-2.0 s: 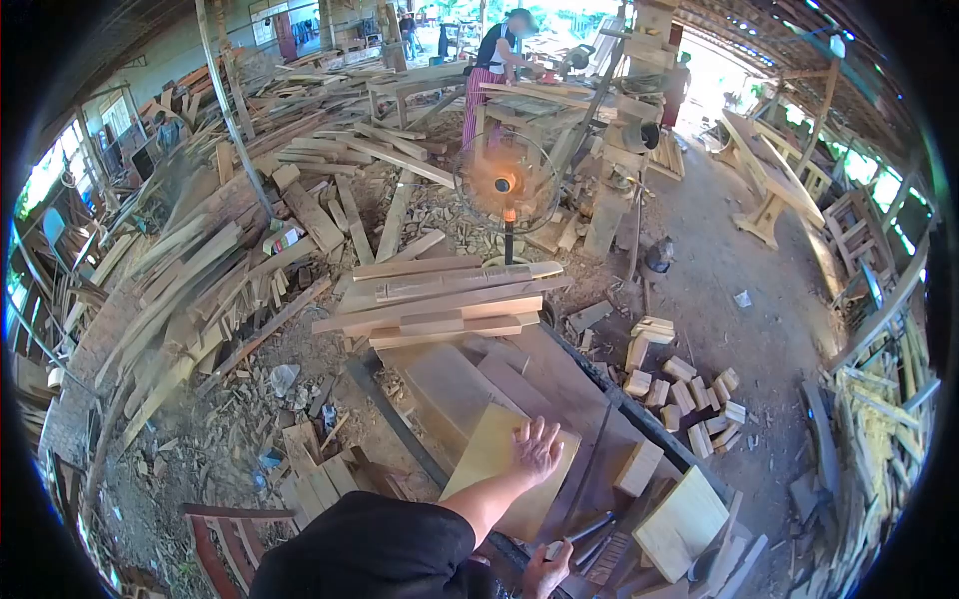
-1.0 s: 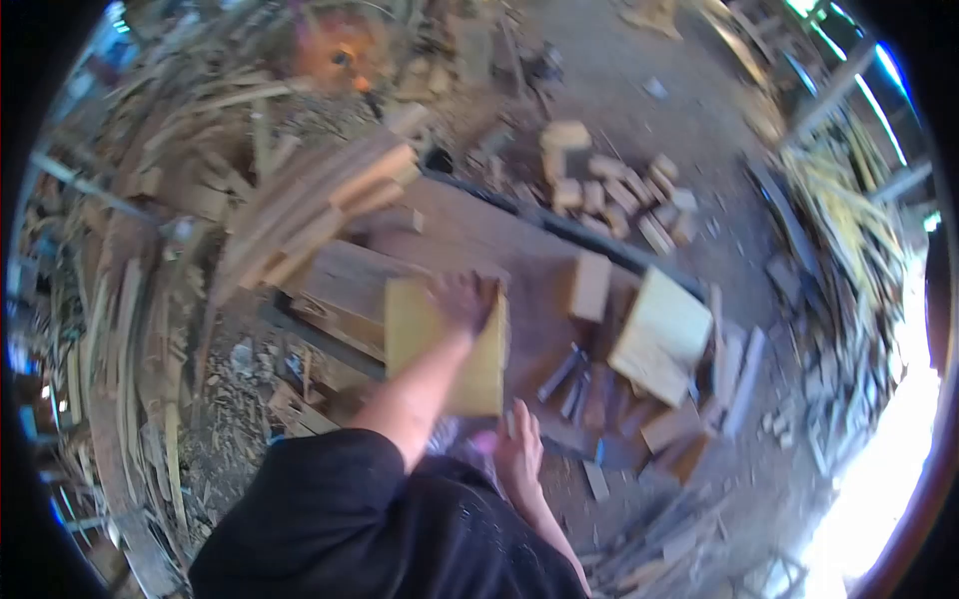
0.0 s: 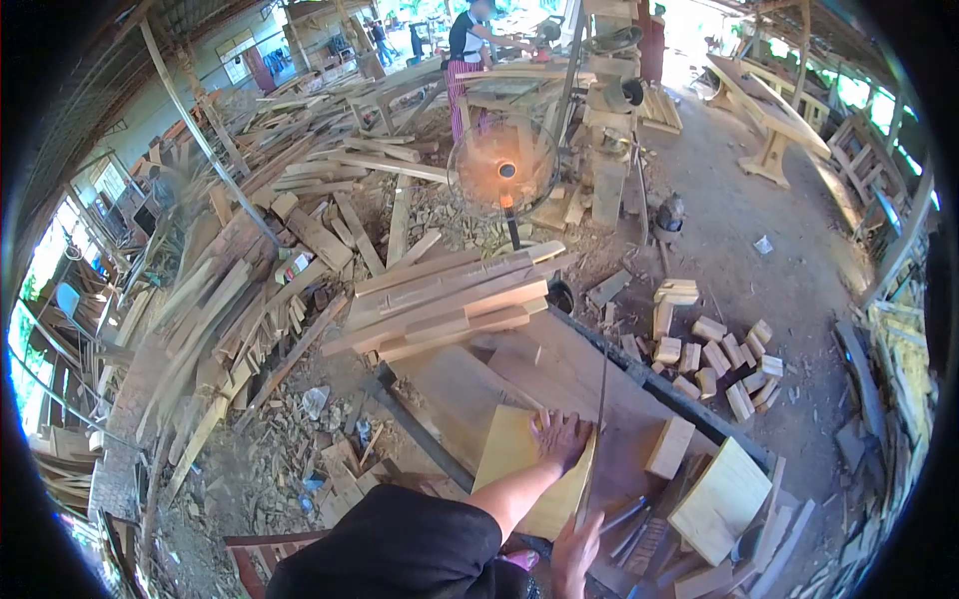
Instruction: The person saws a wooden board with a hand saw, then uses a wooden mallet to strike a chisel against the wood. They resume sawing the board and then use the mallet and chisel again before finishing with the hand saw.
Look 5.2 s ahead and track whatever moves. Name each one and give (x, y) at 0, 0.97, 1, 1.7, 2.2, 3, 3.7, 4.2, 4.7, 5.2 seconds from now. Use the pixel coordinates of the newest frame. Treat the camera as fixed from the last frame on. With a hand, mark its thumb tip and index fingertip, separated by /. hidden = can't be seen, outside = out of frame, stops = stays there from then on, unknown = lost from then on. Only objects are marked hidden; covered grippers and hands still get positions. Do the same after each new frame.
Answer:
hand saw with black handle: (593, 454) (587, 494) (591, 478) (594, 471) (590, 493) (581, 442) (587, 460) (578, 498) (577, 509) (583, 478)
right hand: (571, 521)/(590, 515) (571, 550)/(587, 545) (569, 552)/(586, 547) (579, 533)/(592, 531) (572, 562)/(582, 563) (568, 515)/(585, 508) (562, 547)/(582, 538) (564, 563)/(576, 564) (564, 583)/(576, 582) (566, 558)/(583, 553)

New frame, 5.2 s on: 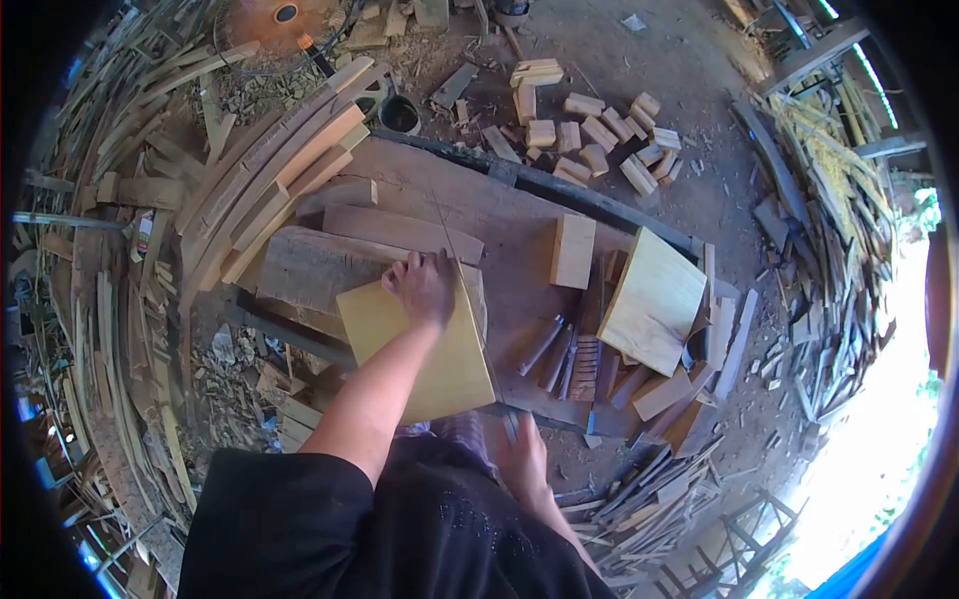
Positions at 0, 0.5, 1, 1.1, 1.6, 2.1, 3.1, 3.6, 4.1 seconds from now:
hand saw with black handle: (475, 326) (464, 296) (468, 311) (461, 292) (463, 288) (465, 283) (463, 277) (459, 291) (454, 281)
right hand: (497, 429)/(513, 417) (482, 377)/(497, 358) (485, 378)/(500, 375) (482, 377)/(498, 372) (501, 370)/(505, 354) (485, 371)/(509, 355) (480, 372)/(503, 353) (479, 375)/(499, 359) (481, 373)/(497, 358)

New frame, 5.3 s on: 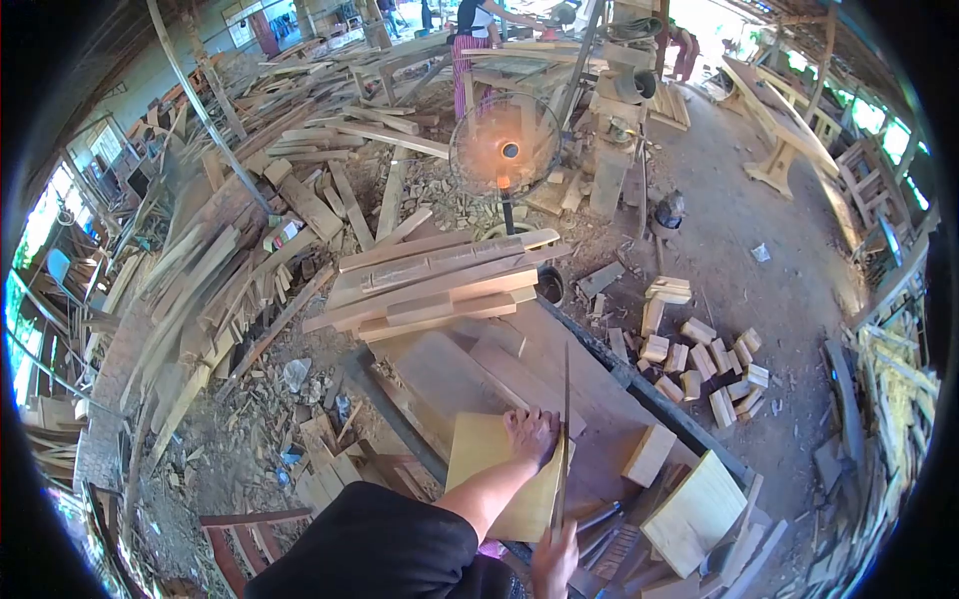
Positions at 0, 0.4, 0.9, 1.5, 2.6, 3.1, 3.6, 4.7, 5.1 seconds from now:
hand saw with black handle: (563, 461) (562, 476) (565, 449) (565, 464) (567, 446) (565, 445) (567, 449) (559, 504) (559, 497)
right hand: (550, 529)/(568, 521) (542, 557)/(571, 536) (551, 528)/(567, 521) (548, 539)/(565, 533) (551, 522)/(571, 511) (555, 505)/(569, 493) (553, 507)/(567, 496) (542, 577)/(558, 570) (542, 573)/(559, 565)

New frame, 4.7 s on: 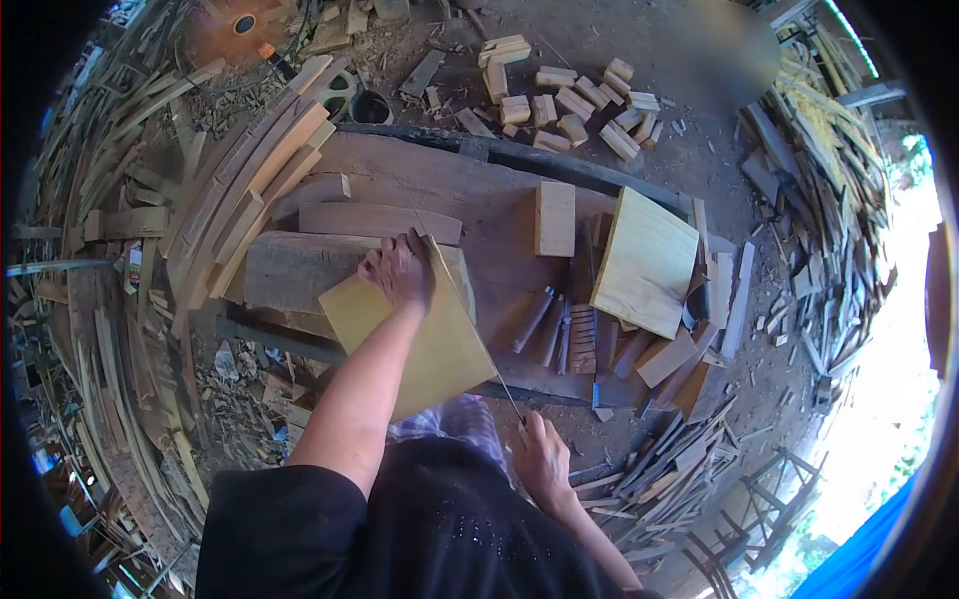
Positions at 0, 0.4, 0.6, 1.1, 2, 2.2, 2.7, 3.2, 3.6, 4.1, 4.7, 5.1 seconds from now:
square yellowish wooden board: (408, 329) (409, 327) (400, 330) (400, 323) (412, 332) (409, 345) (404, 333) (375, 328) (381, 322) (373, 323) (386, 323) (385, 322)
hand saw with black handle: (475, 332) (471, 325) (436, 255) (427, 239) (572, 500) (584, 365) (506, 265) (449, 242) (470, 272) (485, 285) (483, 292) (469, 290)
left hand: (413, 235)/(408, 244) (413, 235)/(409, 244) (413, 236)/(408, 244) (414, 233)/(407, 243) (415, 233)/(407, 240) (449, 240)/(429, 250) (414, 245)/(406, 243) (387, 244)/(373, 243) (397, 261)/(369, 237) (471, 363)/(471, 325) (392, 230)/(381, 237) (388, 228)/(382, 239)
right hand: (511, 425)/(523, 409) (509, 420)/(520, 402) (474, 343)/(482, 324) (471, 344)/(477, 320) (569, 491)/(581, 486) (568, 466)/(580, 455) (539, 396)/(546, 386) (487, 371)/(499, 360) (499, 380)/(514, 363) (520, 384)/(532, 370) (505, 388)/(520, 373) (495, 391)/(509, 373)

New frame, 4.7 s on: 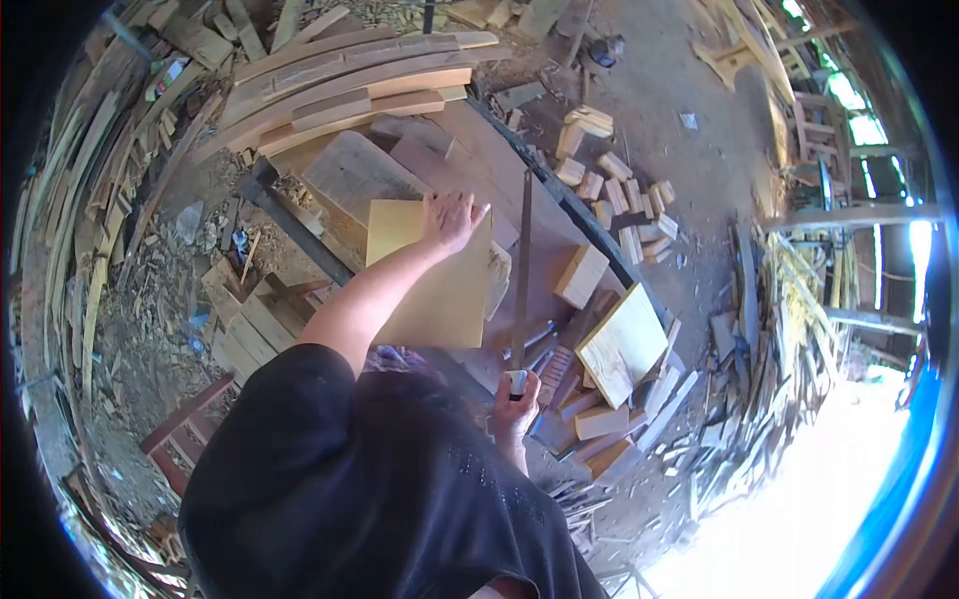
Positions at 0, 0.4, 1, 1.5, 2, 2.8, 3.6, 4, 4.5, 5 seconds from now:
square yellowish wooden board: (429, 276) (426, 275) (422, 271) (424, 272) (431, 266) (435, 261) (419, 242) (402, 226) (412, 222) (415, 221)
hand saw with black handle: (521, 297) (514, 290) (527, 293) (515, 275) stops
wooden-handled chisel: hidden hidden hidden hidden hidden hidden (559, 393) (547, 403) (515, 360) (508, 304)
left hand: (486, 210)/(469, 208) (484, 206)/(467, 210) (489, 205)/(471, 204) (488, 204)/(469, 206) (509, 213)/(493, 210) (396, 258)/(360, 228) (369, 221)/(351, 216) (364, 197)/(344, 191) (379, 182)/(363, 170) (528, 325)/(518, 309)
right hand: (505, 377)/(522, 371) (499, 375)/(516, 367) (508, 351)/(528, 345) (487, 351)/(506, 325) (490, 342)/(521, 324) (515, 364)/(542, 361) (547, 425)/(555, 424) (538, 446)/(549, 441) (522, 410)/(533, 402) (527, 349)/(545, 334)

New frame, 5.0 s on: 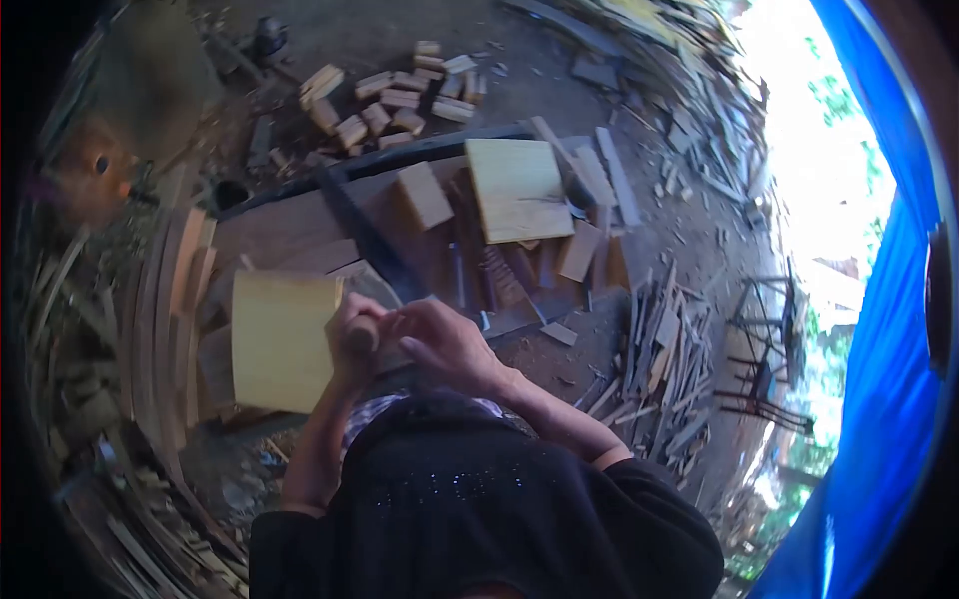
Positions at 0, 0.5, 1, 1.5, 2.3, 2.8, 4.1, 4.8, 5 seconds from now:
wooden-handled chisel: (360, 332) (356, 315) (300, 324) (291, 313) (287, 306) (286, 294) (298, 314) (295, 316) (288, 294)
long brown wooden block mallet: (599, 252) (599, 252) (605, 241) (604, 253) (554, 249) (473, 250) (285, 303) (281, 304) (232, 228)
left hand: (396, 316)/(378, 315) (390, 292)/(377, 304) (306, 286)/(304, 308) (298, 276)/(301, 297) (301, 271)/(301, 292) (310, 266)/(307, 285) (322, 280)/(317, 297) (318, 280)/(316, 293) (311, 274)/(312, 289)
right hand: (402, 346)/(404, 314) (593, 283)/(605, 282) (593, 261)/(607, 265) (602, 269)/(592, 272) (553, 278)/(543, 275) (480, 304)/(487, 281) (356, 337)/(347, 275) (356, 326)/(348, 275) (323, 329)/(318, 253)

